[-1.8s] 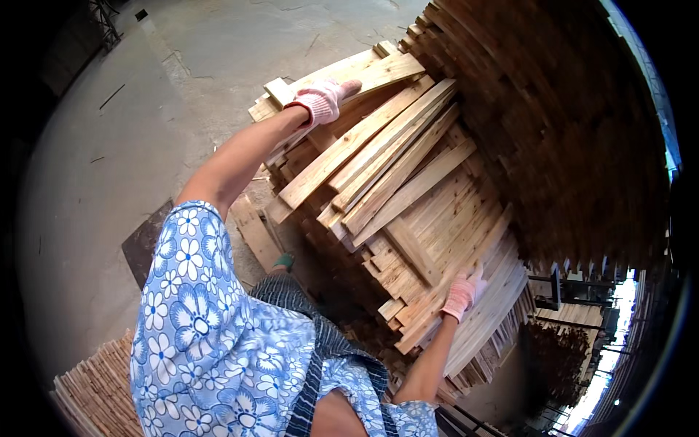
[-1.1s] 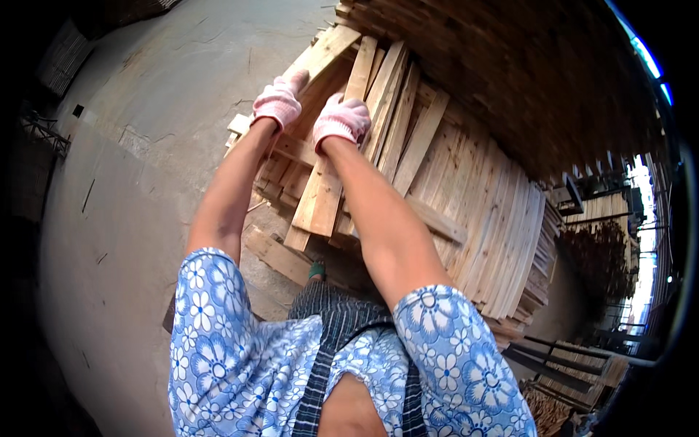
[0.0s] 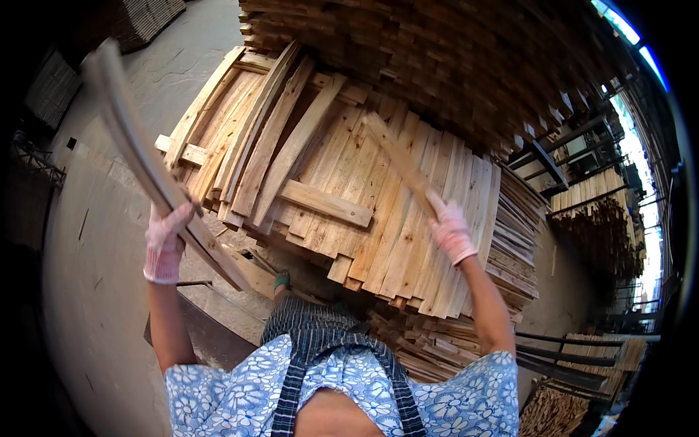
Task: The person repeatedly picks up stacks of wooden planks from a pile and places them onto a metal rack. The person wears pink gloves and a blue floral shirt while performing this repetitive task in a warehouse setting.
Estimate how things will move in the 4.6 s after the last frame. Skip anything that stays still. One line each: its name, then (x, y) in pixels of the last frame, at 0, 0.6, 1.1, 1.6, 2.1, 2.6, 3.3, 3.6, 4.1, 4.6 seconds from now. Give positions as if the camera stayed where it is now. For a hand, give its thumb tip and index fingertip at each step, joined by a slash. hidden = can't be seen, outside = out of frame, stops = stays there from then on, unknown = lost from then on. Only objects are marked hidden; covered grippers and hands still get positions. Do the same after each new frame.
reddish wooden plank: (415, 180) (431, 147) (431, 147) (513, 190) stops
pair of pale wooden planks: (158, 186) (334, 299) (342, 325) (350, 301) (389, 259) (385, 249) (479, 281) stops
group of light wooden slats: (268, 131) (268, 131) (268, 131) (268, 131) (268, 131) (268, 131) (376, 172) (399, 181) (397, 183) (397, 193)
left hand: (188, 207)/(178, 178) (346, 304)/(352, 304) (366, 325)/(367, 323) (379, 317)/(385, 316) (397, 277)/(414, 256) (387, 264)/(409, 240) (333, 161)/(317, 128) (396, 145)/(370, 122) (368, 152)/(366, 118) (404, 175)/(391, 154)
right hand: (429, 224)/(427, 195) (446, 157)/(424, 134) (446, 156)/(425, 133) (412, 239)/(401, 211) (420, 279)/(413, 264) (427, 281)/(422, 264) (398, 176)/(413, 161) (415, 173)/(426, 162) (406, 180)/(424, 157) (416, 191)/(436, 168)

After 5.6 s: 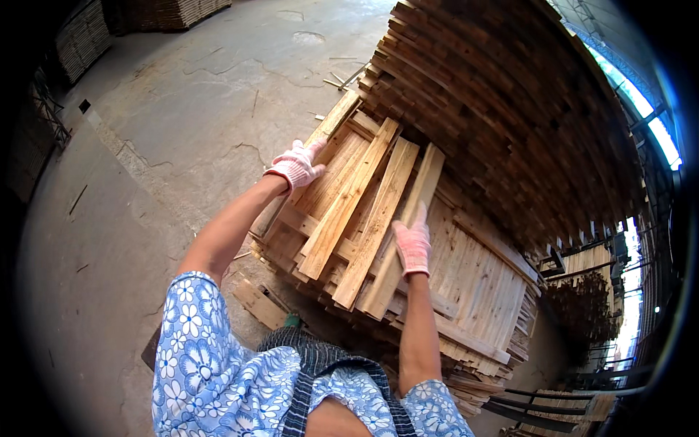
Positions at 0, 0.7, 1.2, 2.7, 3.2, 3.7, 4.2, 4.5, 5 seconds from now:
group of light wooden slats: (366, 208) (325, 176) (333, 170) hidden hidden hidden (325, 186) stops
small bundle of wooden planks: hidden hidden hidden (472, 382) (471, 391) (471, 400) (441, 410) (491, 407) (486, 313)
left hand: (321, 168)/(319, 142) (315, 150)/(303, 137) (299, 145)/(302, 123) (455, 338)/(439, 339) (440, 389)/(437, 375) (458, 408)/(452, 392) (438, 424)/(423, 407) (477, 426)/(469, 407) (481, 321)/(464, 300)
right hand: (395, 224)/(424, 204) (329, 172)/(365, 161) (339, 187)/(367, 167) (462, 378)/(453, 396) (463, 403)/(450, 409) (459, 408)/(453, 411) (437, 423)/(431, 418) (477, 428)/(476, 426) (473, 336)/(498, 322)

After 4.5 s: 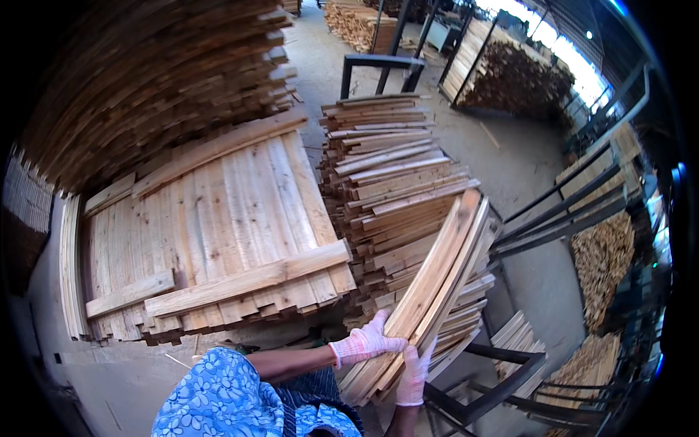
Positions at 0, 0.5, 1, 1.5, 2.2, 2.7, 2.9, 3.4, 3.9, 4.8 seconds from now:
group of light wooden slats: (72, 268) (72, 268) (72, 268) (72, 268) (72, 268) (72, 268) (72, 268) (72, 268) (93, 262) (87, 262)
small bundle of wooden planks: (421, 295) (200, 223) (196, 232) (209, 230) (208, 230) (184, 238) (134, 255) (123, 257) (115, 261) hidden
left hand: (409, 345)/(390, 314) (195, 239)/(184, 232) (169, 234)/(143, 215) (200, 237)/(180, 210) (176, 252)/(166, 225) (165, 223)/(166, 223) (114, 245)/(119, 239) (68, 253)/(58, 247) (79, 265)/(79, 266) (340, 347)/(337, 347)
right hand: (408, 349)/(431, 331) (204, 262)/(228, 214) (245, 232)/(253, 207) (199, 217)/(211, 191) (251, 196)/(268, 196) (189, 234)/(210, 205) (135, 255)/(150, 221) (114, 240)/(136, 208) (110, 253)/(117, 227) (366, 350)/(375, 349)

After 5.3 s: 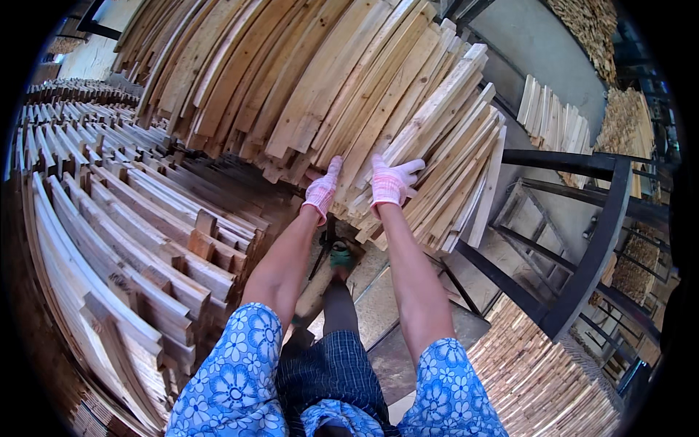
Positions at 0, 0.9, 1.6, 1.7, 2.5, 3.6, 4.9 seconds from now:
large bundle of wooden planks: (410, 120) (410, 127) (374, 215) (370, 222) (395, 294) (101, 396) (92, 386)
left hand: (340, 160)/(311, 172) (356, 191)/(352, 174) (330, 234)/(352, 232) (323, 240)/(349, 237) (347, 326)/(351, 259) (106, 369)/(99, 352) (114, 373)/(101, 368)
right hand: (375, 157)/(425, 167) (416, 177)/(431, 179) (406, 252)/(390, 240) (405, 258)/(388, 244) (454, 299)/(429, 266) (78, 373)/(52, 306) (71, 368)/(39, 321)

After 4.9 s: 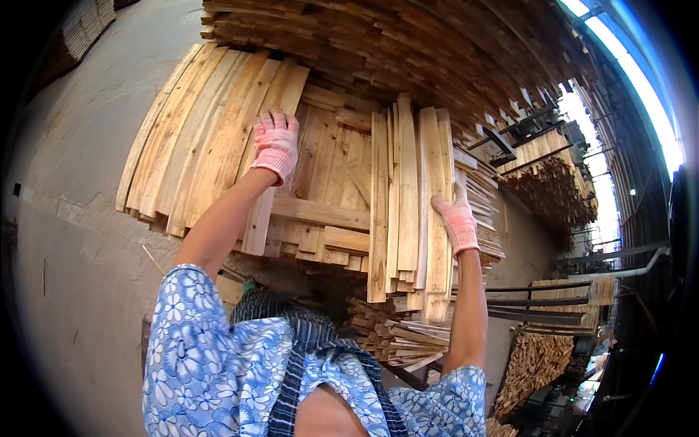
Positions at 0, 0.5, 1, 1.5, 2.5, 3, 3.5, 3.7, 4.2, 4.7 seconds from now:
large bundle of wooden planks: (413, 202) (403, 193) (403, 193) (413, 198) (405, 215) (401, 198) (416, 199) stops
knotty yellow wooden plank: hidden hidden hidden (378, 205) (374, 207) (394, 184) (308, 195) (305, 198) (319, 177) (310, 178)
left hand: (283, 138)/(283, 113) (202, 103)/(191, 84) (152, 126)/(142, 125) (357, 181)/(353, 183) (433, 144)/(416, 134) (431, 174)/(417, 140) (335, 145)/(332, 128) (329, 151)/(331, 136) (225, 90)/(215, 80) (157, 123)/(142, 118)
right hand: (433, 194)/(454, 178) (319, 154)/(337, 148) (282, 160)/(315, 138) (399, 196)/(421, 166) (416, 201)/(435, 185) (428, 202)/(442, 182) (357, 195)/(379, 170) (356, 202)/(380, 179) (335, 172)/(359, 156) (309, 169)/(330, 149)

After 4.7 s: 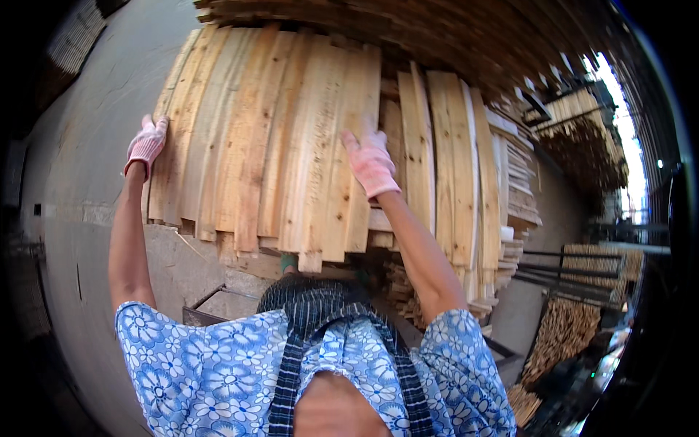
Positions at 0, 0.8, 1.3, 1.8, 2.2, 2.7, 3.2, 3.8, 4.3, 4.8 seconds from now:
large bundle of wooden planks: (450, 169) (461, 176) (460, 186) stops
pair of narrow wooden slats: (415, 158) (401, 159) (263, 143) (213, 157) (200, 269) (257, 252) (217, 270) (244, 285) (299, 258) (197, 221)
narrow pale wooden slats: hidden (444, 173) (433, 167) (369, 127) (270, 132) (255, 69) (250, 38) (257, 44) stops
left hand: (168, 115)/(151, 113) (419, 139)/(395, 106) (277, 129)/(263, 99) (222, 125)/(197, 96) (199, 269)/(190, 253) (269, 256)/(260, 241) (229, 267)/(229, 255) (239, 282)/(234, 271) (286, 251)/(291, 243) (190, 221)/(176, 212)
right hand: (342, 144)/(364, 120) (435, 179)/(456, 165) (415, 177)/(440, 157) (381, 166)/(388, 116) (314, 150)/(301, 109) (312, 96)/(297, 63) (294, 52)/(276, 32) (307, 123)/(284, 97) (329, 150)/(325, 116) (287, 227)/(261, 191)

